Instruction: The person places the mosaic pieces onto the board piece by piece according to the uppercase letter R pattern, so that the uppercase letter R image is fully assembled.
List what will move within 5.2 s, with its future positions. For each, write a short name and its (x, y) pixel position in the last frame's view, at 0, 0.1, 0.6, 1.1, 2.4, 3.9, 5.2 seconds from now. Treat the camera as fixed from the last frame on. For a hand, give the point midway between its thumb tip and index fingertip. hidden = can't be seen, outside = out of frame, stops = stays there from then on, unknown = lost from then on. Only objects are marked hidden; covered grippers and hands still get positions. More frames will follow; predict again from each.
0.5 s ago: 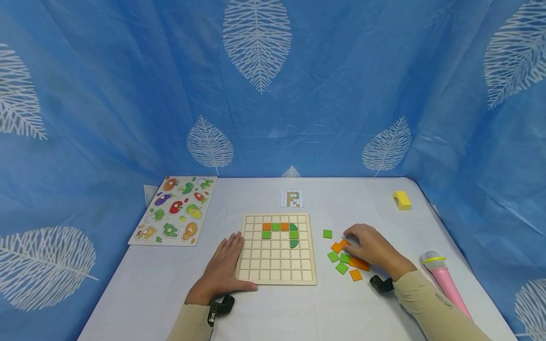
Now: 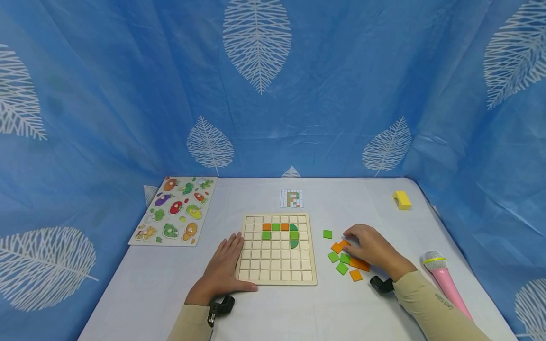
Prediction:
orange square mosaic tile: (344, 243) (344, 243) (344, 243) (345, 243) (347, 240) (284, 244) (284, 245)
right hand: (347, 244) (346, 244) (346, 245) (345, 245) (348, 242) (285, 246) (287, 246)

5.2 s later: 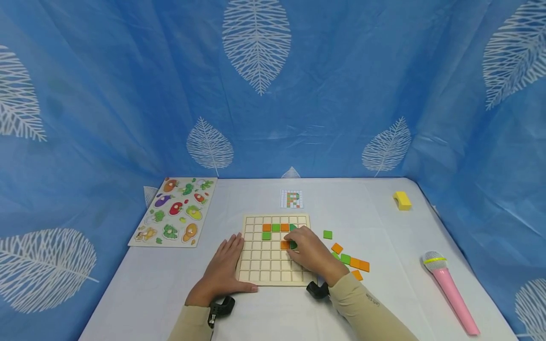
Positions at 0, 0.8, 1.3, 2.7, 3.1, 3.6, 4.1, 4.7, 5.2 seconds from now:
right hand: (287, 247) (287, 243) (300, 233) (332, 226) stops

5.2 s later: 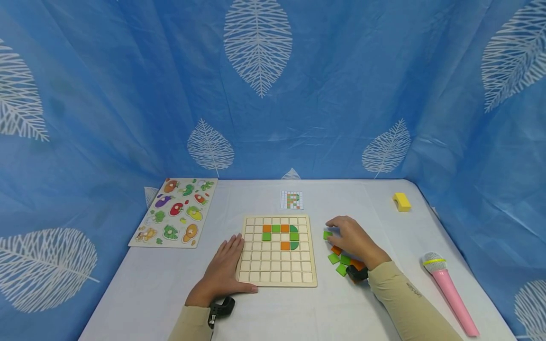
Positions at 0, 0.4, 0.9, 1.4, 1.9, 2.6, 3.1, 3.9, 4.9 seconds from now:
right hand: (328, 233) (328, 233) (327, 235) (327, 237) (327, 237) (327, 237) (327, 236) (327, 236) (318, 236)

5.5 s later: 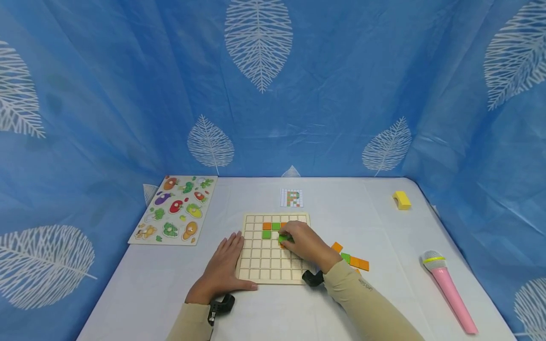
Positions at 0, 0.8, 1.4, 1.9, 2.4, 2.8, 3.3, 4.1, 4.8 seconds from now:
right hand: (282, 240) (273, 244) (273, 245) (273, 245) (273, 245) (274, 244) (281, 239) (333, 231) (340, 235)

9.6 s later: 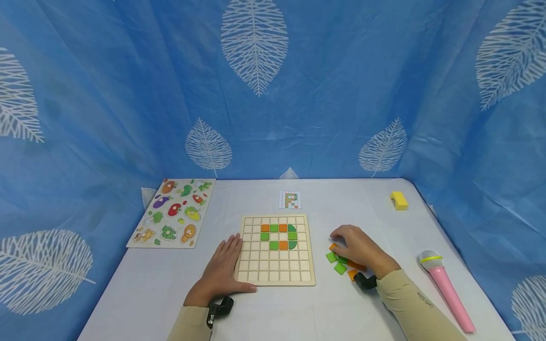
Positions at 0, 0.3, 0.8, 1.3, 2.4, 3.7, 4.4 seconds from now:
orange square mosaic tile: (334, 248) (334, 248) (335, 248) (335, 248) (335, 247) (288, 241) (267, 243)
right hand: (334, 245) (335, 246) (336, 248) (336, 249) (336, 248) (288, 241) (266, 245)

